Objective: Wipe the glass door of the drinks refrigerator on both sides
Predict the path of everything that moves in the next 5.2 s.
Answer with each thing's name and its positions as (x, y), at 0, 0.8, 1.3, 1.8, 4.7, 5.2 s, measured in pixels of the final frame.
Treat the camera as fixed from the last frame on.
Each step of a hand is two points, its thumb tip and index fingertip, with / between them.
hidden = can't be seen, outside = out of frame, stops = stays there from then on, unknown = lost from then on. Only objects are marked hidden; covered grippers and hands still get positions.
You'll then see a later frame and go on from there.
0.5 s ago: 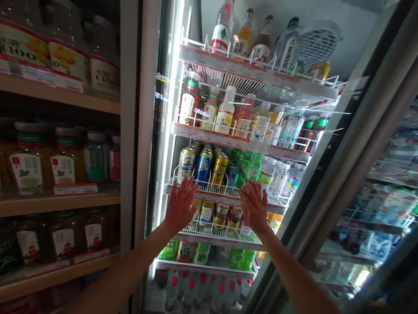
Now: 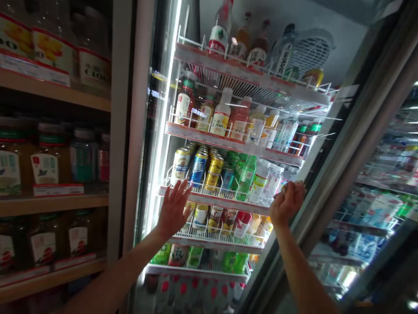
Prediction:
small crumpled wiping cloth: (292, 191) (290, 193) (284, 181) (251, 176) (192, 205) (151, 224)
left hand: (189, 203)/(193, 186) (191, 204)/(194, 187) (191, 204)/(193, 188) (253, 189)/(257, 174) (203, 209)/(203, 196) (170, 222)/(166, 210)
right hand: (277, 196)/(282, 182) (274, 195)/(279, 181) (267, 184)/(276, 170) (267, 197)/(272, 174) (294, 223)/(307, 217) (253, 233)/(262, 223)

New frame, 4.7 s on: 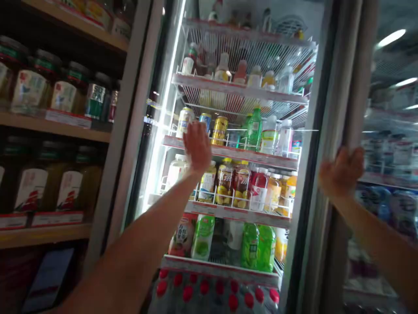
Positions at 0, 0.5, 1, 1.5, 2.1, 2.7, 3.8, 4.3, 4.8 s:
small crumpled wiping cloth: (195, 133) (150, 152) (210, 155) (195, 159) (176, 165) (186, 178) (207, 185) (185, 185) (156, 197)
left hand: (207, 139)/(205, 125) (171, 154)/(167, 141) (226, 163)/(230, 150) (286, 187)/(295, 176) (192, 173)/(189, 160) (193, 186)/(194, 172) (216, 193)/(219, 179) (194, 196)/(195, 181) (173, 207)/(170, 192)
right hand: (317, 155)/(331, 148) (269, 175)/(278, 160) (296, 187)/(303, 171) (306, 196)/(317, 177) (270, 191)/(275, 175) (268, 194)/(275, 177) (269, 197)/(273, 179) (242, 205)/(240, 189) (242, 206)/(240, 190)

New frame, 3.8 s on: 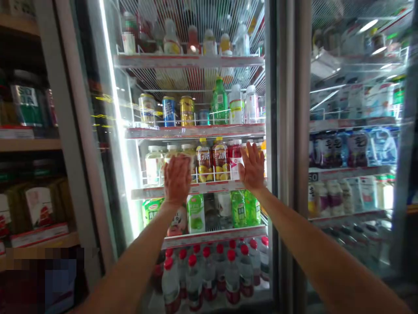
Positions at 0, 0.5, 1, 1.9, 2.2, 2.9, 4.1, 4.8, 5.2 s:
small crumpled wiping cloth: (179, 166) (158, 172) (132, 189) (143, 197) (174, 209) (140, 218) (160, 204) (188, 189) (179, 194)
left hand: (189, 172)/(189, 158) (170, 180)/(167, 166) (152, 194)/(145, 182) (157, 205)/(153, 192) (177, 215)/(177, 202) (163, 223)/(155, 210) (174, 214)/(172, 201) (193, 199)/(186, 181) (157, 194)/(144, 179)
right hand: (240, 162)/(240, 146) (218, 176)/(213, 162) (218, 177)/(213, 163) (218, 179)/(215, 164) (218, 179)/(215, 163) (218, 176)/(214, 162) (219, 177)/(213, 161) (201, 200)/(191, 189) (174, 207)/(173, 196)

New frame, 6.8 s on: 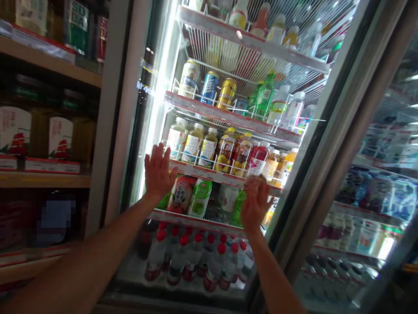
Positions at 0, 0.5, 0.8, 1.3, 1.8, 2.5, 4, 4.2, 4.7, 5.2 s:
small crumpled wiping cloth: (255, 186) (277, 180) (281, 171) (289, 151) (274, 142) (257, 143) (280, 179) (265, 189) (285, 202) (262, 202)
right hand: (248, 196)/(250, 181) (260, 190)/(264, 176) (269, 179)/(272, 166) (273, 159)/(280, 145) (265, 154)/(272, 138) (252, 148)/(249, 135) (268, 188)/(272, 173) (258, 199)/(259, 185) (264, 207)/(273, 194) (247, 209)/(251, 195)

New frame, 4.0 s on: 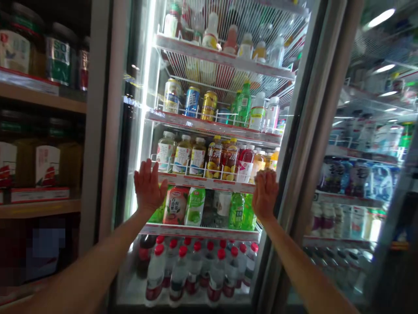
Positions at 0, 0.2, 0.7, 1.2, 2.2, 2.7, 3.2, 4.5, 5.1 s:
small crumpled wiping cloth: (265, 178) (253, 189) (272, 199) (252, 202) (233, 204) (224, 217) (255, 217) (205, 206) (223, 205)
right hand: (256, 188)/(258, 173) (249, 199)/(247, 186) (255, 207)/(261, 193) (240, 211)/(241, 196) (233, 212)/(231, 198) (230, 219)/(221, 208) (255, 223)/(250, 209) (204, 221)/(194, 212) (221, 217)/(213, 206)

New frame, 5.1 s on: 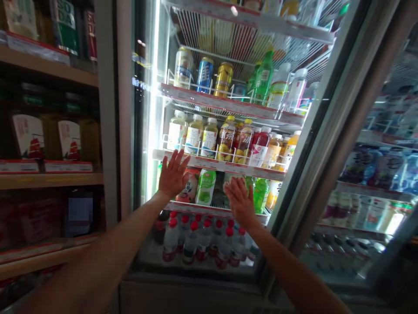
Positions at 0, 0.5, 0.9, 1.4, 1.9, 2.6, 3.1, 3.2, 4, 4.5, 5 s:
small crumpled wiping cloth: (234, 188) (254, 185) (246, 188) (221, 173) (195, 164) (147, 189) (193, 133) (192, 155) (266, 142) (243, 137) (277, 132)
left hand: (189, 172)/(191, 156) (188, 172)/(190, 156) (187, 171)/(189, 156) (184, 173)/(189, 160) (138, 181)/(143, 168) (116, 187)/(123, 173) (143, 162)/(149, 147) (153, 157)/(157, 141) (183, 134)/(175, 114) stops
right hand: (231, 198)/(224, 188) (256, 187)/(250, 174) (252, 189)/(244, 178) (217, 189)/(207, 179) (190, 184)/(180, 173) (146, 198)/(135, 193) (188, 153)/(179, 140) (193, 164)/(181, 154) (263, 150)/(260, 134) (243, 148)/(234, 134) (263, 139)/(264, 122)

